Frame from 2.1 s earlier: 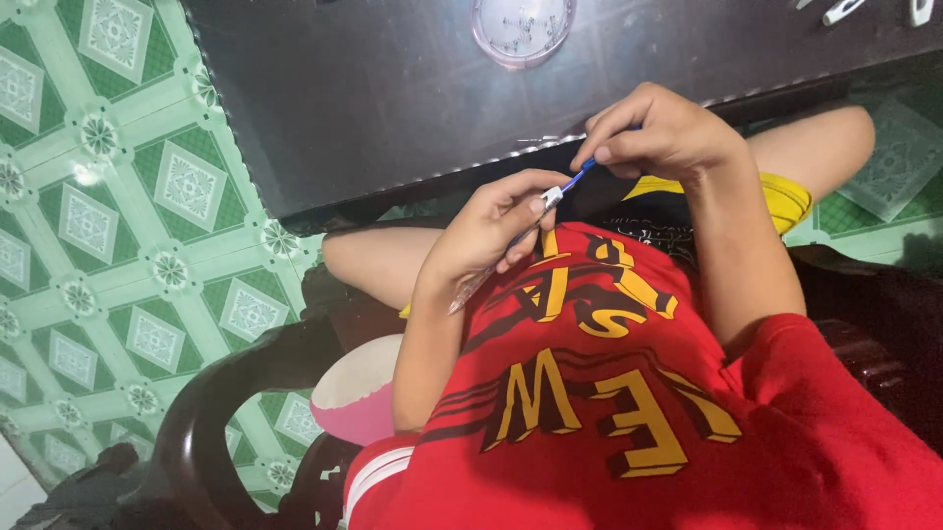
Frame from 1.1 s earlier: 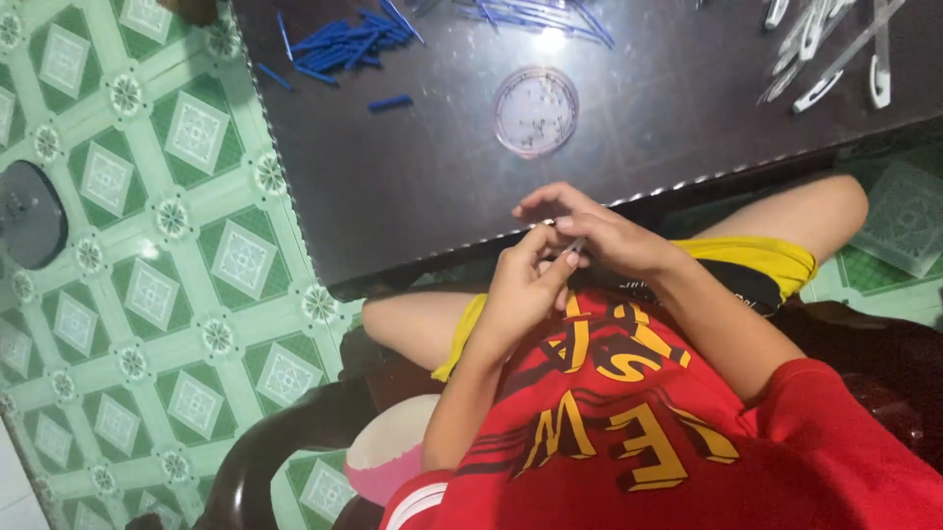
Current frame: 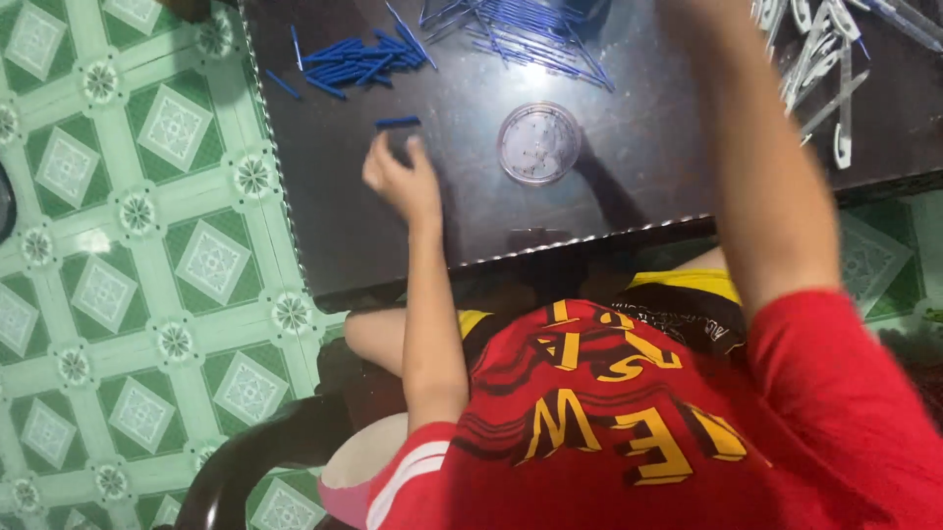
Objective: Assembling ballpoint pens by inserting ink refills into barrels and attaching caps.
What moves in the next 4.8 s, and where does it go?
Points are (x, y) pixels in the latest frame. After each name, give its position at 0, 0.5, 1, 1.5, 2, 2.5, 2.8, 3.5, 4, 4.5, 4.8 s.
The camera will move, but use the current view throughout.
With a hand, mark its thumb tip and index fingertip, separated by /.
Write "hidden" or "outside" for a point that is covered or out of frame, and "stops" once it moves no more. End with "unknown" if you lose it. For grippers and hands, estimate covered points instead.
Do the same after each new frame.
thin blue ink refill: hidden hidden hidden hidden hidden hidden hidden hidden hidden (505, 63) (507, 83)
clear pen barrel with white clip: (844, 110) (844, 110) (844, 110) (844, 110) (821, 94) (800, 80) (838, 64) (792, 81) (802, 89) (800, 91) (794, 103)
left hand: (428, 142)/(411, 131) (428, 160)/(411, 154) (419, 157)/(407, 152) (415, 158)/(402, 152) (420, 144)/(414, 145) (513, 72)/(528, 58) (513, 72)/(517, 64) (500, 61)/(524, 37) (503, 72)/(516, 65) (498, 86)/(503, 74) (504, 82)/(499, 86)

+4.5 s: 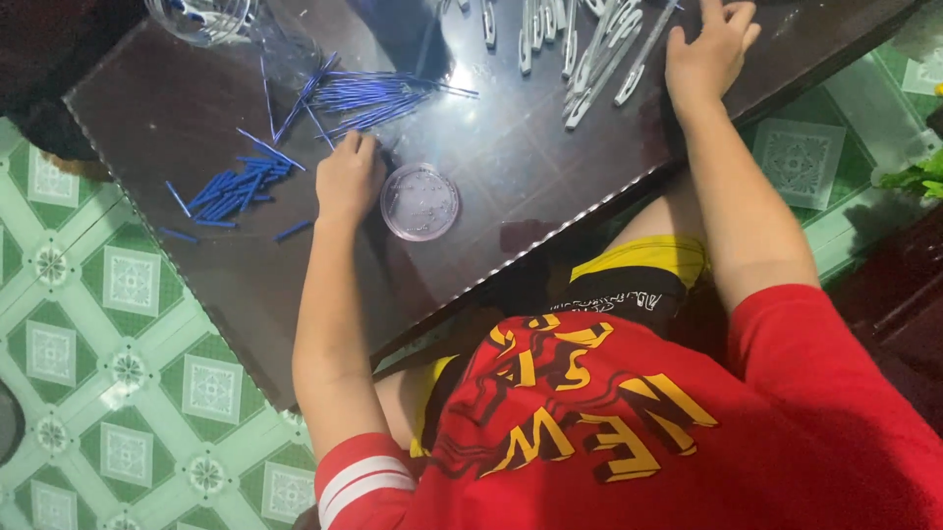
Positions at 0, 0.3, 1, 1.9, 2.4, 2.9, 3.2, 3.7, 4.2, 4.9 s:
clear pen barrel with white clip: hidden hidden hidden (560, 91) (533, 103) (478, 134) (479, 186) (518, 189) (505, 181) (486, 176)
thin blue ink refill: (368, 135) (378, 152) (372, 156) (366, 163) (366, 165) (367, 244) (365, 283) (420, 207) (414, 203) (409, 199)
clear pen barrel with white clip: (645, 54) (641, 71) hidden hidden hidden (610, 93) stops
clear pen barrel with white clip: (598, 85) (598, 85) (574, 108) (567, 111) (571, 135) stops
left hand: (372, 157)/(371, 145) (374, 152)/(370, 158) (365, 157)/(359, 165) (368, 166)/(358, 166) (367, 171)/(360, 172) (372, 241)/(371, 225) (386, 262)/(386, 261) (426, 217)/(421, 221) (420, 211)/(409, 214) (417, 213)/(410, 205)
right hand: (689, 25)/(697, 1) (628, 59)/(628, 29) (579, 95)/(580, 88) (570, 96)/(562, 87) (548, 101)/(544, 93) (482, 123)/(489, 118) (476, 179)/(482, 168) (532, 155)/(491, 156) (477, 177)/(475, 177) (456, 174)/(438, 175)

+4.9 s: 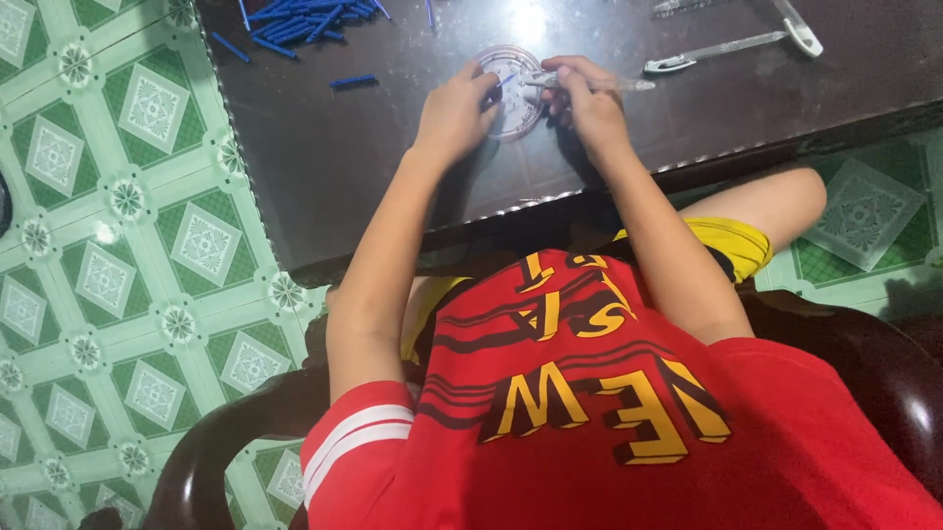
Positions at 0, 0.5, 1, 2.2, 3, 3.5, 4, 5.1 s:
clear pen barrel with white clip: (589, 82) (575, 87) (559, 87) (583, 54) (582, 67) (591, 68) (586, 67) (581, 67)
thin blue ink refill: (495, 87) (478, 70) (482, 71) (458, 52) (496, 51) (492, 84) (479, 92) (469, 101)
left hand: (497, 104)/(494, 94) (487, 98)/(489, 89) (496, 69)/(502, 86) (488, 68)/(489, 67) (506, 50)/(504, 24) (482, 99)/(478, 98) (470, 105)/(464, 102) (460, 112)/(453, 111)
right hand: (560, 69)/(541, 65) (525, 86)/(527, 63) (520, 77)/(520, 55) (571, 26)/(520, 48) (575, 43)/(529, 49) (546, 63)/(527, 61) (543, 66)/(526, 65) (535, 77)/(518, 77)

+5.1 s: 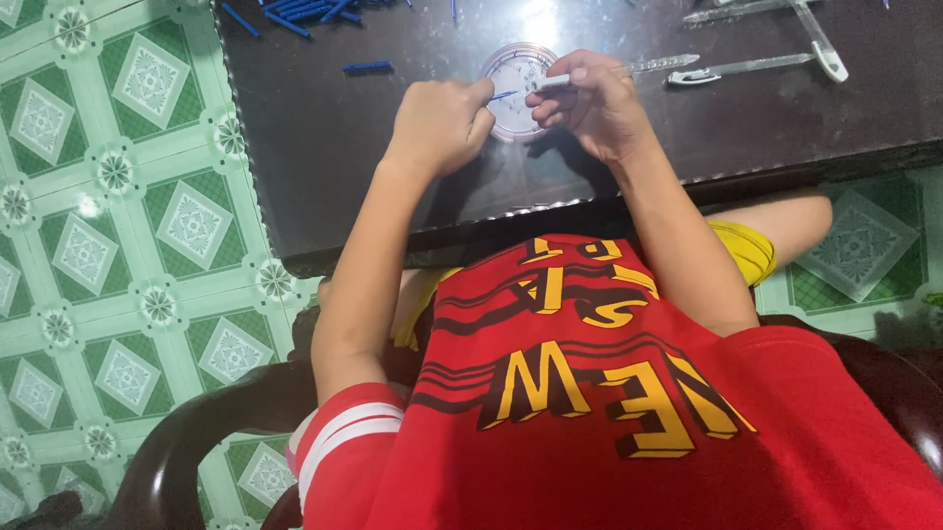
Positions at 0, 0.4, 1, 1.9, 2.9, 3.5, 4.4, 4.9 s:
clear pen barrel with white clip: (613, 72) (604, 75) (585, 82) (612, 134) (646, 157) (645, 235) (638, 233) (662, 257)
thin blue ink refill: (494, 97) (496, 100) (503, 105) (597, 133) (621, 160) (620, 231) (623, 232) (651, 256)
blue plastic pen plunger: (367, 66) (367, 66) (367, 66) (384, 67) (485, 169) (453, 198) (453, 207) (458, 260)
left hand: (484, 107)/(476, 107) (484, 111)/(477, 110) (496, 115)/(492, 96) (399, 66)/(388, 37) (469, 182)/(484, 146) (423, 196)/(421, 178) (447, 200)/(378, 188) (446, 249)/(385, 252)
right hand: (566, 78)/(548, 77) (552, 84)/(536, 83) (535, 94)/(512, 94) (579, 127)/(571, 122) (593, 163)/(570, 162) (578, 235)/(552, 231) (563, 244)/(564, 215) (597, 247)/(579, 249)

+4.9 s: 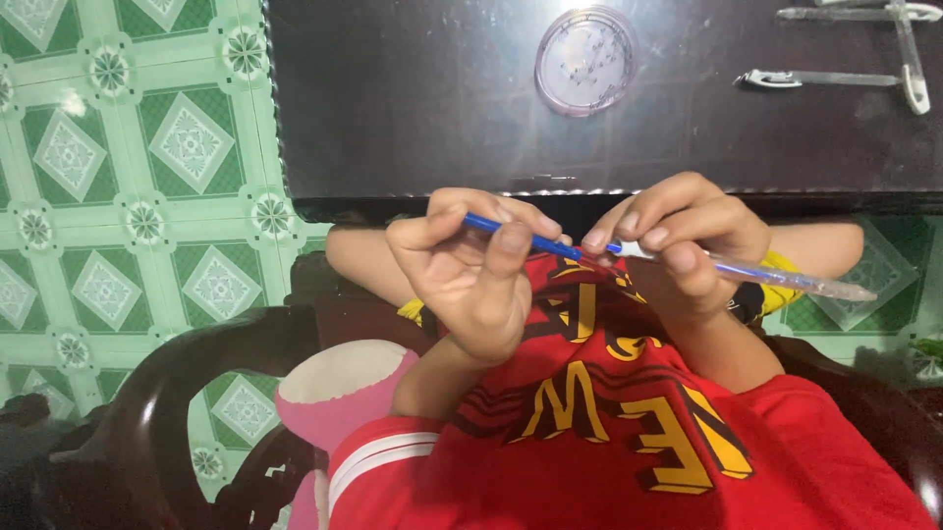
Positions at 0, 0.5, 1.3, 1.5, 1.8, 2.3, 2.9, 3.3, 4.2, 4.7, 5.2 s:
clear pen barrel with white clip: (744, 271) (759, 314) (733, 293) (750, 278) (747, 306) (730, 306) (775, 324) (769, 305) (783, 336) (802, 334) (814, 359)
thin blue ink refill: (731, 268) (736, 304) (703, 281) (718, 268) (710, 291) (699, 291) hidden hidden (780, 336) (799, 333) (811, 358)
blue plastic pen plunger: (523, 237) (545, 227) (573, 221) (565, 212) (546, 205) (545, 210) (602, 247) (660, 270) (656, 272) (643, 277) (648, 315)
left hand: (516, 224)/(455, 218) (536, 215)/(484, 209) (576, 212)/(591, 191) (560, 202)/(574, 174) (525, 183)/(529, 158) (511, 184)/(511, 161) (597, 228)/(542, 223) (660, 275)/(616, 257) (645, 276)/(632, 262) (643, 286)/(636, 270) (641, 320)/(647, 302)
right hand: (673, 248)/(649, 246) (675, 261)/(654, 256) (641, 238)/(624, 245) (659, 242)/(632, 249) (659, 260)/(632, 265) (643, 254)/(615, 262) (729, 293)/(703, 296) (790, 300)/(712, 256) (663, 321)/(721, 295) (651, 331)/(710, 292) (731, 365)/(706, 335)

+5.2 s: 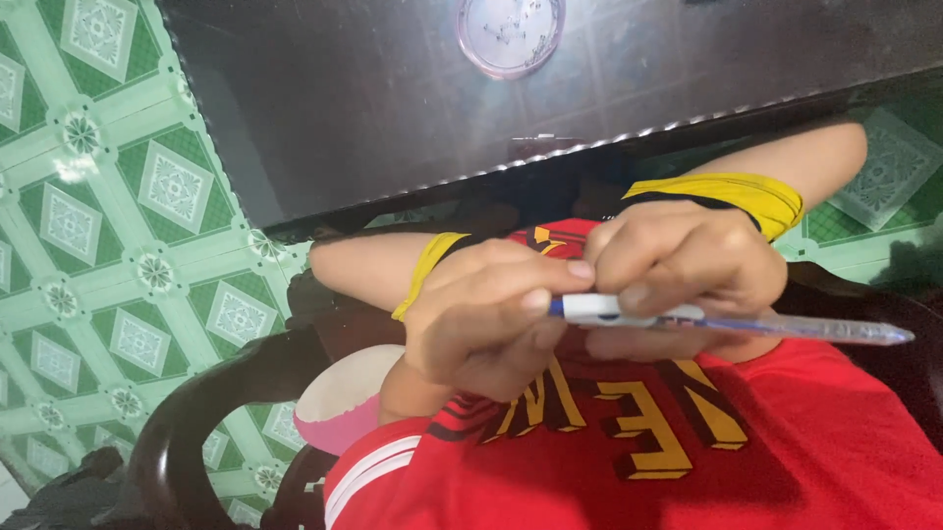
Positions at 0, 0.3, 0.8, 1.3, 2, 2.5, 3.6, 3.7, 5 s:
clear pen barrel with white clip: (734, 322) (724, 330) (717, 330) (689, 333) (710, 344) (679, 299) (702, 349) (701, 342) (687, 335)
thin blue ink refill: (731, 322) (721, 330) (714, 330) (689, 333) (710, 344) (679, 299) (700, 352) (698, 345) (687, 336)
blue plastic pen plunger: (558, 306) (538, 311) (521, 303) (523, 298) (541, 304) (495, 253) (508, 366) stops
left hand: (550, 314)/(538, 301) (526, 324)/(516, 302) (509, 310)/(484, 306) (512, 311)/(507, 287) (534, 322)/(535, 297) (495, 260)/(482, 244) (519, 374)/(500, 352) (519, 370)/(494, 352) (514, 408)/(469, 351)
right hand: (667, 335)/(634, 310) (572, 344)/(622, 311) (558, 344)/(605, 304) (559, 333)/(606, 302) (564, 332)/(612, 312) (533, 298)/(581, 271) (551, 388)/(574, 349) (542, 384)/(571, 342) (550, 385)/(576, 345)

